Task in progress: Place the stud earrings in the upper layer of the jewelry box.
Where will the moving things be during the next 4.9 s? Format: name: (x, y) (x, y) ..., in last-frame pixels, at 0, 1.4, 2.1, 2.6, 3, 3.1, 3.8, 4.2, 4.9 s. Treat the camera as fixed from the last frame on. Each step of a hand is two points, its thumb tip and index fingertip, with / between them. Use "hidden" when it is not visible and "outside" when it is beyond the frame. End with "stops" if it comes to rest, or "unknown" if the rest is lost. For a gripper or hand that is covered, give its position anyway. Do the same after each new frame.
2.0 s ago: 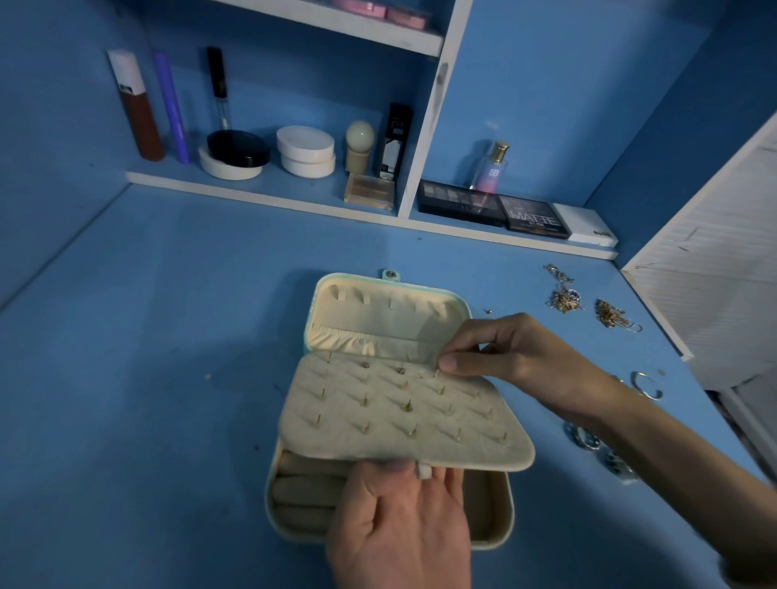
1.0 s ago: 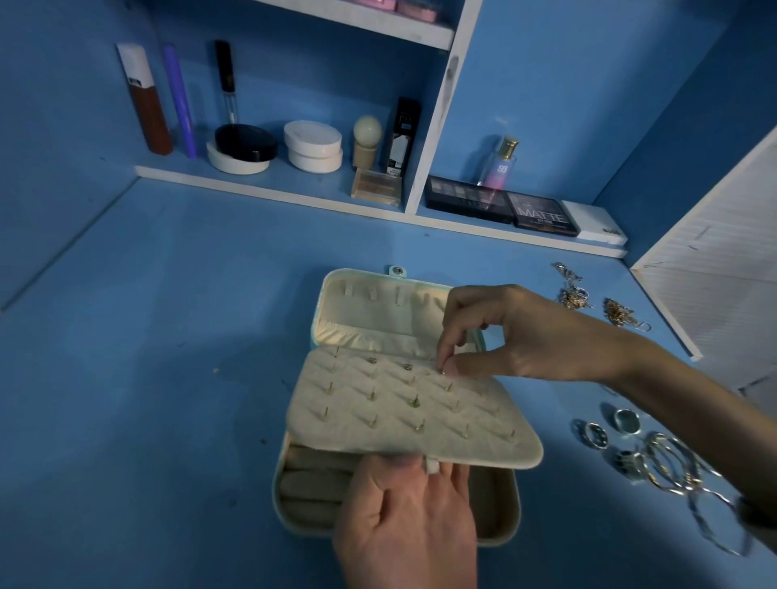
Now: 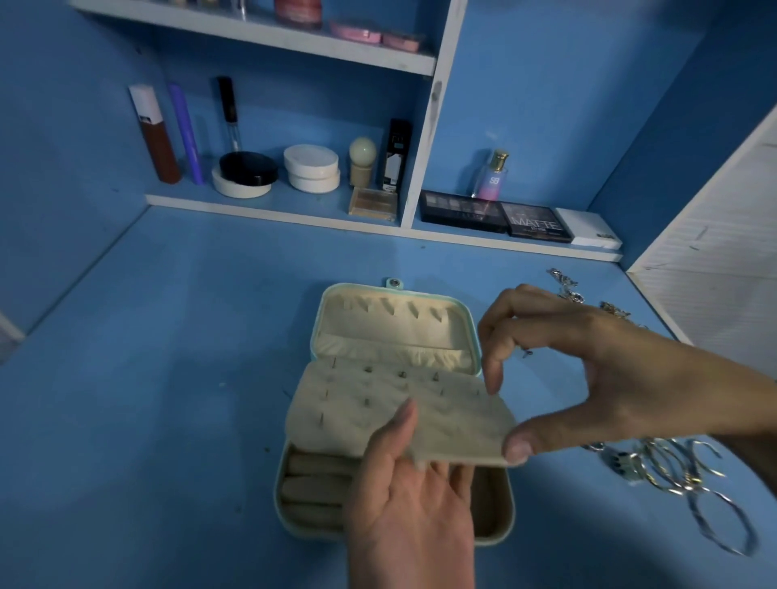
cream earring panel of jewelry box: hidden (401, 421) (414, 373) (408, 315) (405, 310) (404, 311) (401, 311) stops
tiny stud earring: (527, 352) (527, 352) (527, 352) (527, 352) (527, 352) (527, 352) (473, 356) (461, 356) (459, 355)

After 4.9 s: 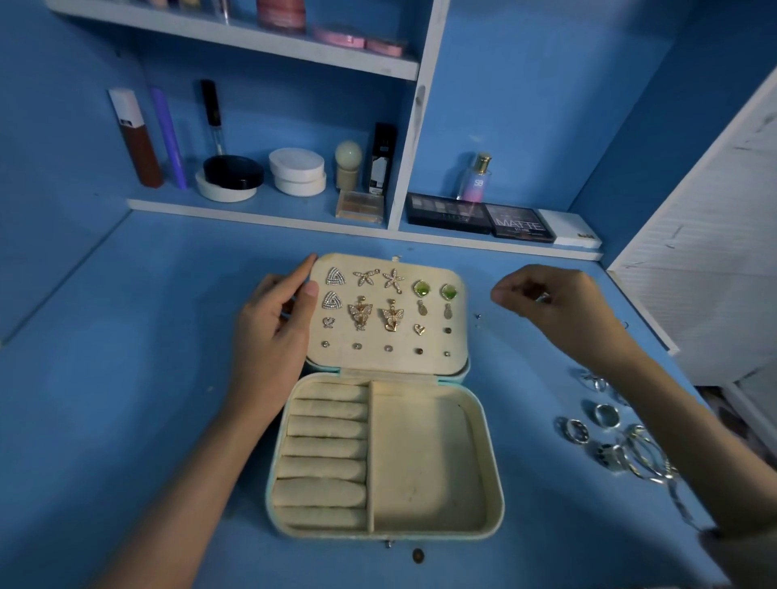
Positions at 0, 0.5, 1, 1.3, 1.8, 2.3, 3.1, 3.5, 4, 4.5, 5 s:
right hand: (494, 294)/(494, 299) (483, 326)/(478, 323) (488, 333)/(490, 333) (501, 342)/(493, 337) (494, 334)/(492, 330) (512, 324)/(498, 322) (491, 325)/(492, 327) (502, 332)/(496, 332) (507, 328)/(500, 327) (494, 331)/(495, 334) (453, 260)/(453, 268)

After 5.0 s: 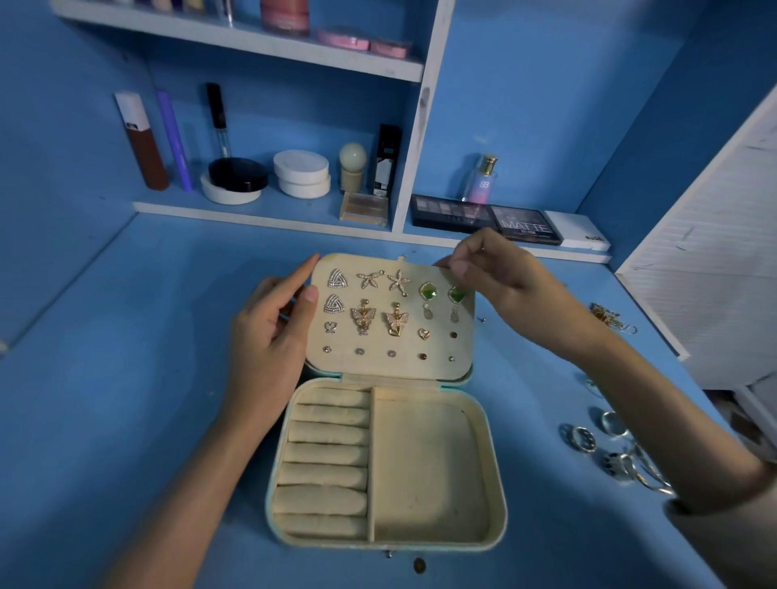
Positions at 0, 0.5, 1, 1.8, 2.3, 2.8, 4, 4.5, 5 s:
cream earring panel of jewelry box: (392, 317) (398, 318) (400, 332) (399, 404) (397, 406) (397, 407) (399, 405) stops
left hand: (314, 289)/(310, 250) (489, 422)/(480, 383) (474, 409)/(471, 374) (534, 506)/(480, 392) (517, 506)/(487, 404) (514, 501)/(481, 405) (524, 497)/(467, 391) (515, 484)/(467, 389) (531, 493)/(478, 385)
right hand: (457, 265)/(457, 272) (487, 274)/(487, 281) (513, 311)/(507, 321) (473, 345)/(474, 350) (465, 370)/(457, 373) (461, 371)/(455, 373) (464, 372)/(455, 378) (459, 381)/(455, 389) (466, 372)/(454, 372)

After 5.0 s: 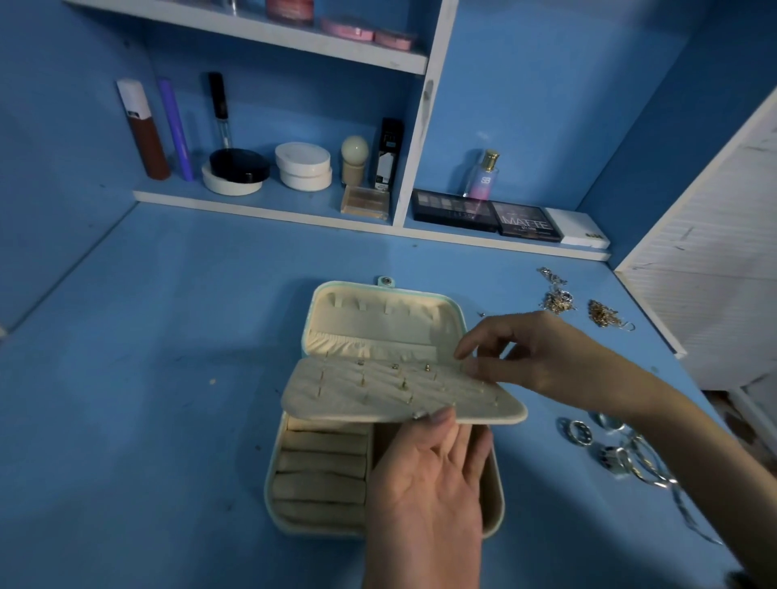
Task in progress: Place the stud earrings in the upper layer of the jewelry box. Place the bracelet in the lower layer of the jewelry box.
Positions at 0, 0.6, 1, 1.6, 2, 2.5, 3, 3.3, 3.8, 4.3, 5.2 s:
cream earring panel of jewelry box: (399, 390) (402, 330) (394, 309) (392, 324) (401, 317) stops
small open C-shaped hoop: (641, 382) (641, 382) (641, 382) (641, 382) (641, 382) (645, 379) (649, 375) (522, 365) (422, 397) (408, 394) (408, 394)
gold beaded bangle hoop: (651, 456) (651, 456) (651, 456) (651, 456) (651, 456) (651, 456) (651, 456) hidden hidden hidden (669, 425)
left hand: (529, 478)/(477, 376) (511, 409)/(465, 351) (416, 372)/(418, 319) (328, 319)/(307, 281) (313, 308)/(316, 281) (309, 306)/(316, 278) (313, 305)/(314, 278) (318, 305)/(314, 276) (316, 306)/(311, 275) (318, 305)/(313, 274) (322, 305)/(318, 277)
right hand: (465, 364)/(453, 364) (486, 348)/(489, 346) (466, 312)/(463, 292) (465, 334)/(463, 293) (528, 327)/(512, 302) (656, 397)/(626, 373) (632, 388)/(642, 391) (513, 387)/(521, 388) (413, 407)/(408, 407) (546, 384)/(532, 376) (648, 452)/(637, 422)

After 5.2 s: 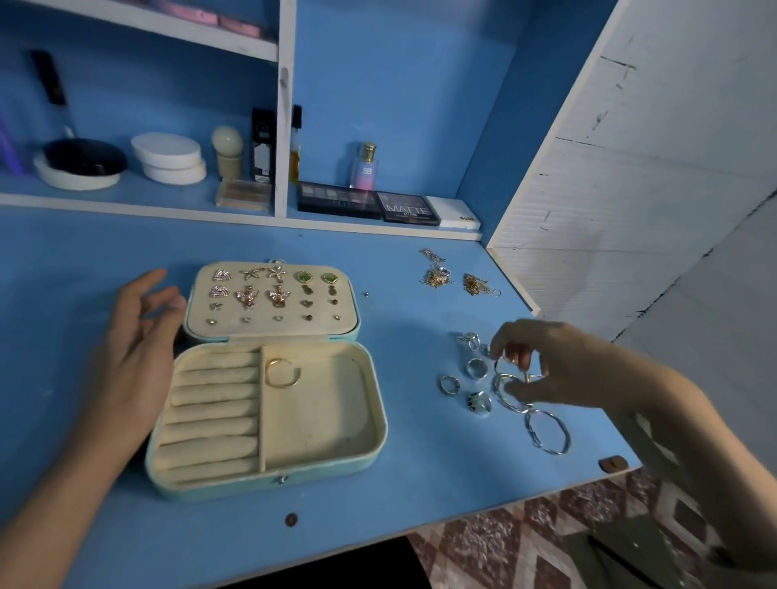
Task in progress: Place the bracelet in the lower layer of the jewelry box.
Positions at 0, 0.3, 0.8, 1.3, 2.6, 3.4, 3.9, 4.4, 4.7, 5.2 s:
gold beaded bangle hoop: (515, 364) (369, 366) (294, 419) stops
thin silver bangle hoop: (516, 392) (516, 392) (516, 392) hidden (353, 360) (338, 374) stops
thin silver bangle hoop: (548, 431) (548, 431) (548, 431) (548, 431) hidden hidden (549, 432) (527, 416) (437, 345) (334, 371)
right hand: (499, 389)/(488, 365) (361, 382)/(349, 346) (284, 428)/(272, 395) (405, 359)/(401, 340) (378, 355)/(381, 360) (369, 364)/(360, 357) (511, 418)/(538, 417) (522, 412)/(528, 408) (442, 344)/(451, 347) (361, 388)/(362, 392)

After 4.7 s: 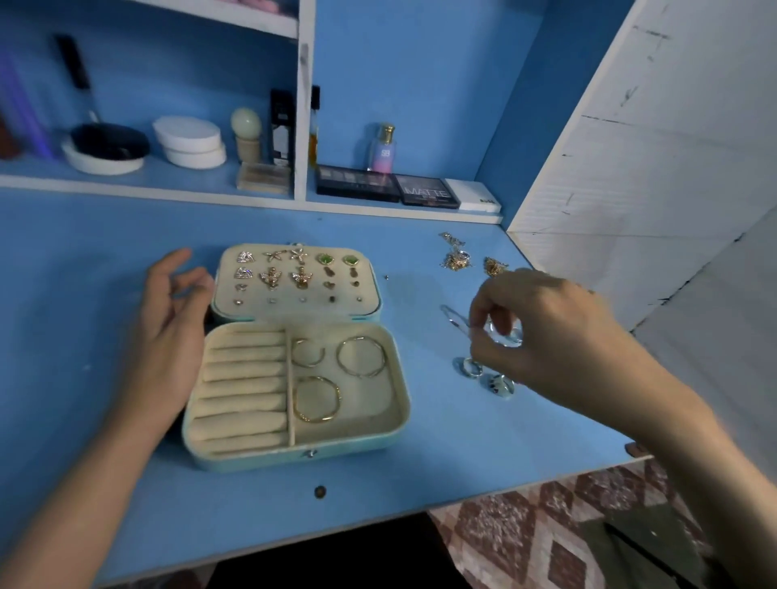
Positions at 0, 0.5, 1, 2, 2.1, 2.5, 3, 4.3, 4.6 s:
thin silver bangle hoop: (463, 323) (356, 350) (354, 353) (354, 353) (354, 353) (354, 353) (354, 353) (354, 353) hidden
gold beaded bangle hoop: (525, 372) (525, 372) (499, 357) (451, 329) (375, 354) (312, 392) stops
small open C-shaped hoop: (554, 368) (554, 368) (554, 368) (554, 368) (554, 368) (554, 368) (554, 368) (305, 338) (299, 349)
right hand: (466, 324)/(475, 326) (383, 368)/(384, 371) (419, 330)/(415, 333) (437, 348)/(431, 316) (369, 381)/(361, 343) (301, 414)/(290, 346) (351, 368)/(339, 313) (312, 356)/(295, 303) (314, 362)/(279, 311)

